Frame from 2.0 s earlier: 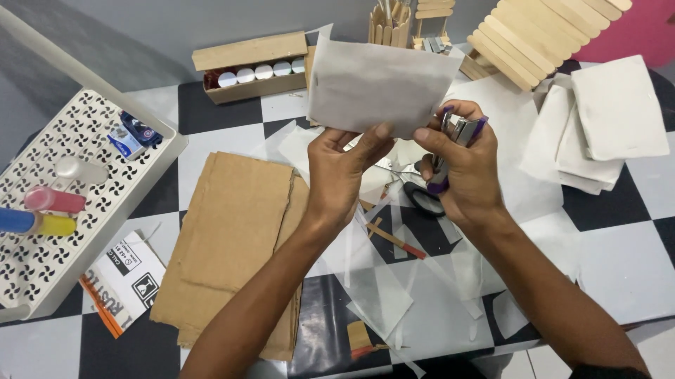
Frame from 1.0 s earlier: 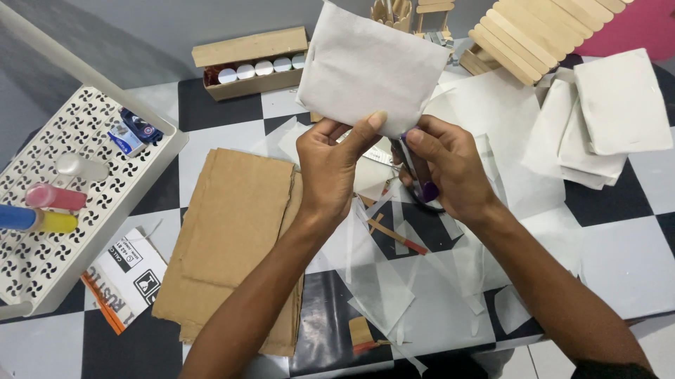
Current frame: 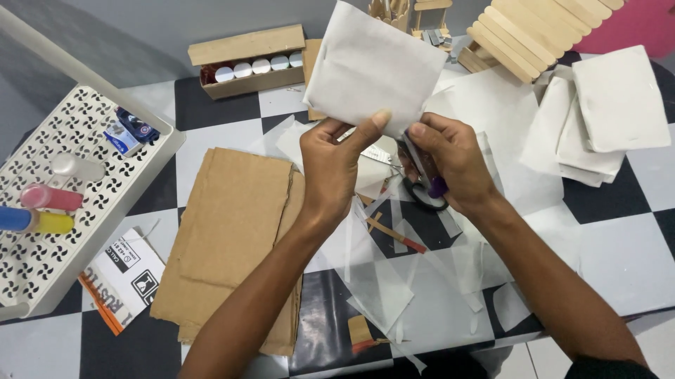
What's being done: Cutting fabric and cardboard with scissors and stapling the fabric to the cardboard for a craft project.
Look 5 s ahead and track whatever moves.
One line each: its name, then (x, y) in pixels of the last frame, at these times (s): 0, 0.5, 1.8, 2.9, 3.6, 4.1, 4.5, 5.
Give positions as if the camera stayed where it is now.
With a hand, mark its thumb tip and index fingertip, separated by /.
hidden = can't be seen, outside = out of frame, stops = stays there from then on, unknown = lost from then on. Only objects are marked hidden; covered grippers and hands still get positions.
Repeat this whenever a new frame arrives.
white fabric-covered cardboard piece: (373, 69) (376, 75) (415, 67) (399, 65) (428, 76) (401, 63) stops
purple stapler: (424, 164) (468, 124) (478, 136) (454, 151) (453, 155) (428, 161) stops
left hand: (389, 116)/(374, 102) (367, 118)/(367, 92) (395, 124)/(399, 113) (395, 124)/(398, 116) (412, 139)/(418, 123) (392, 118)/(392, 107) (396, 124)/(389, 114) (394, 126)/(387, 120)
right hand: (407, 125)/(397, 139) (433, 106)/(460, 91) (441, 117)/(465, 94) (420, 126)/(437, 111) (422, 151)/(412, 110) (421, 129)/(398, 129) (414, 125)/(397, 140) (412, 124)/(402, 149)

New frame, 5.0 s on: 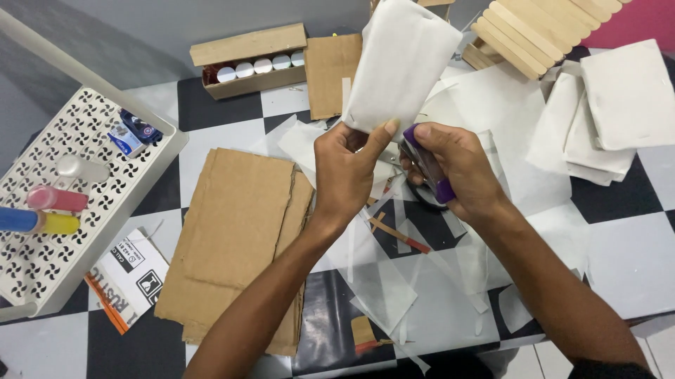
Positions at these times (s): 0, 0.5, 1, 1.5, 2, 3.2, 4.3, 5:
white fabric-covered cardboard piece: (400, 66) (402, 66) (408, 68) (394, 61) (397, 71) (358, 87) (368, 87) (375, 88)
purple stapler: (428, 164) (425, 166) (425, 169) (477, 119) (478, 113) (452, 139) (454, 136) (449, 140)
left hand: (396, 126)/(388, 119) (400, 125)/(393, 118) (399, 127)/(393, 117) (377, 113)/(372, 95) (373, 122)/(369, 97) (377, 114)/(353, 100) (385, 114)/(357, 92) (385, 118)/(398, 130)
right hand: (413, 124)/(403, 149) (411, 127)/(400, 155) (410, 132)/(410, 157) (456, 88)/(463, 85) (445, 89)/(465, 83) (419, 116)/(448, 104) (418, 121)/(445, 105) (414, 127)/(440, 112)

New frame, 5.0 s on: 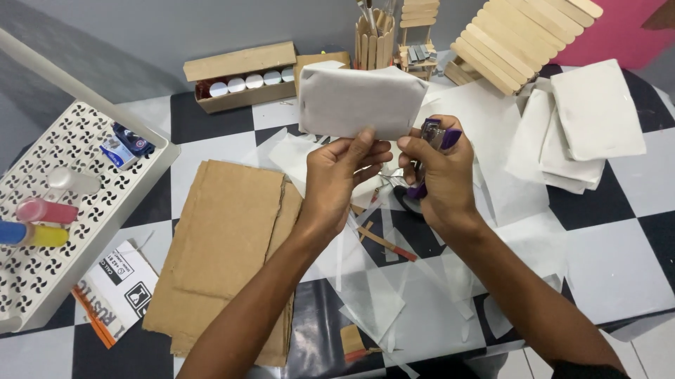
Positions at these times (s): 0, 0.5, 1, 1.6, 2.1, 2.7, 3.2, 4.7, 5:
white fabric-covered cardboard piece: (361, 102) (364, 97) (358, 95) (358, 91) (362, 92) (375, 98) (385, 97) (391, 105) (390, 106)
purple stapler: (431, 151) (429, 151) (425, 153) (405, 174) (411, 175) (439, 152) (458, 134) (412, 168) (409, 167)
left hand: (370, 130)/(383, 141) (379, 134)/(384, 141) (371, 132)/(377, 134) (374, 132)/(373, 127) (377, 139)/(377, 136) (392, 141)/(394, 139) (373, 132)/(368, 121) (388, 142)/(375, 127) (389, 143)/(377, 130)
right hand: (399, 138)/(423, 124) (398, 141)/(417, 126) (393, 144)/(411, 130) (400, 129)/(392, 160) (397, 131)/(402, 171) (405, 139)/(424, 122) (429, 120)/(446, 104) (408, 134)/(397, 138) (404, 135)/(396, 141)

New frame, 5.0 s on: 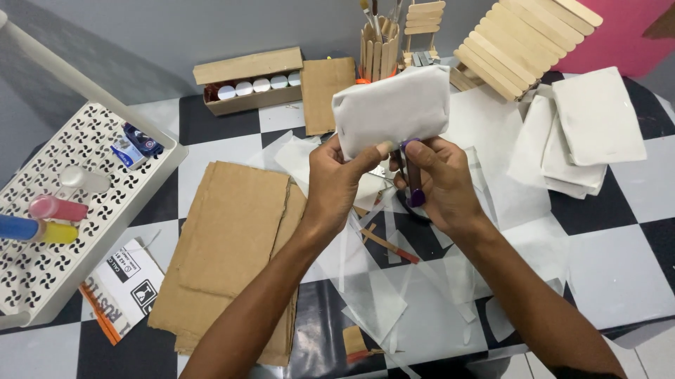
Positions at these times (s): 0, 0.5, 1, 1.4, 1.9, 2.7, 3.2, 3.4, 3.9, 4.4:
white fabric-covered cardboard piece: (392, 112) (372, 103) (391, 116) (374, 109) (379, 119) (385, 119) (378, 118) (385, 137) (381, 155) (407, 95)
purple stapler: (411, 172) (410, 167) (433, 166) (408, 177) (409, 176) (413, 180) (473, 131) (448, 142) (435, 149) (448, 147)
left hand: (392, 147)/(380, 135) (377, 143)/(372, 130) (394, 152)/(382, 137) (377, 138)/(370, 130) (386, 144)/(378, 135) (391, 148)/(385, 144) (369, 146)/(367, 141) (382, 160)/(379, 157) (375, 152)/(363, 109) (390, 146)/(389, 132)
right hand: (406, 140)/(399, 145) (413, 142)/(401, 131) (405, 145)/(425, 127) (403, 141)/(393, 135) (402, 139)/(393, 154) (406, 141)/(405, 156) (429, 131)/(461, 99) (414, 134)/(432, 115) (408, 173)/(418, 119) (414, 133)/(451, 114)

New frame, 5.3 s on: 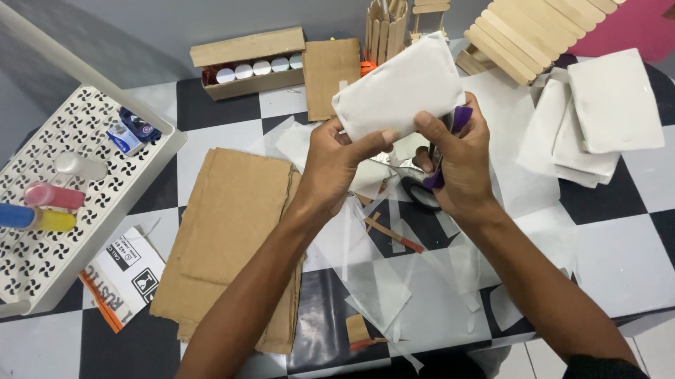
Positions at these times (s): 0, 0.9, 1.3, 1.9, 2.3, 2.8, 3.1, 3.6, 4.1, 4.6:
white fabric-covered cardboard piece: (401, 92) (398, 90) (399, 97) (408, 101) (381, 86) (371, 130) (396, 132) (410, 153) (423, 137) (418, 158)
purple stapler: (447, 143) (423, 159) (422, 161) (428, 164) (395, 189) (408, 200) stops
left hand: (400, 134)/(388, 120) (388, 123)/(385, 109) (391, 135)/(389, 122) (397, 142)/(391, 137) (366, 112)/(366, 101) (360, 100)/(366, 98) (371, 109)/(383, 112) (385, 120)/(387, 144) (413, 142)/(380, 97) (408, 183)/(417, 142)
right hand: (418, 113)/(437, 97) (430, 116)/(410, 113) (420, 120)/(407, 131) (418, 131)/(413, 134) (377, 200)/(376, 168) (402, 153)/(400, 138) (415, 154)/(405, 142) (429, 153)/(405, 146) (448, 122)/(436, 100) (452, 109)/(417, 128)

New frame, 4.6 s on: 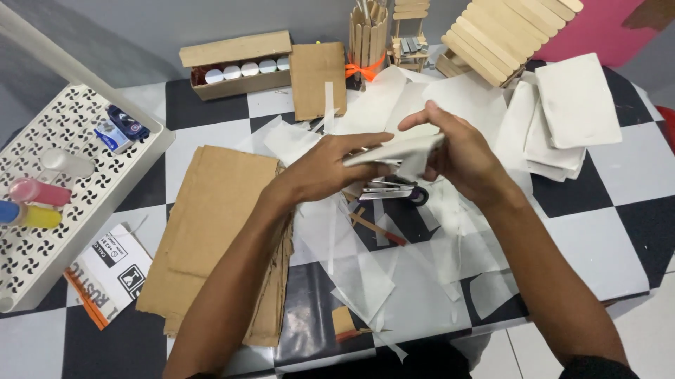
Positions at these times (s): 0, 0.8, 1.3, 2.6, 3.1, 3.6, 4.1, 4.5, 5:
white fabric-covered cardboard piece: (398, 151) (374, 146) (348, 139) (347, 140) (350, 140) (351, 146) (343, 139) (329, 140) (359, 140)
black-handled scissors: (406, 179) (406, 179) (384, 162) (381, 138) (381, 139) (381, 140) (399, 127) (402, 158) (387, 159)
left hand: (387, 171)/(397, 135) (397, 166)/(384, 89) (362, 127)/(348, 77) (350, 108)/(366, 91) (354, 110)/(370, 92) (361, 120)/(375, 92) (343, 108)/(373, 85) (315, 103)/(378, 89) (362, 109)/(369, 89)
right hand: (428, 104)/(398, 124) (397, 142)/(395, 131) (410, 191)/(402, 155) (374, 191)/(387, 144) (373, 187)/(383, 144) (370, 197)/(383, 145) (384, 175)/(399, 134) (413, 176)/(412, 154) (366, 181)/(370, 154)

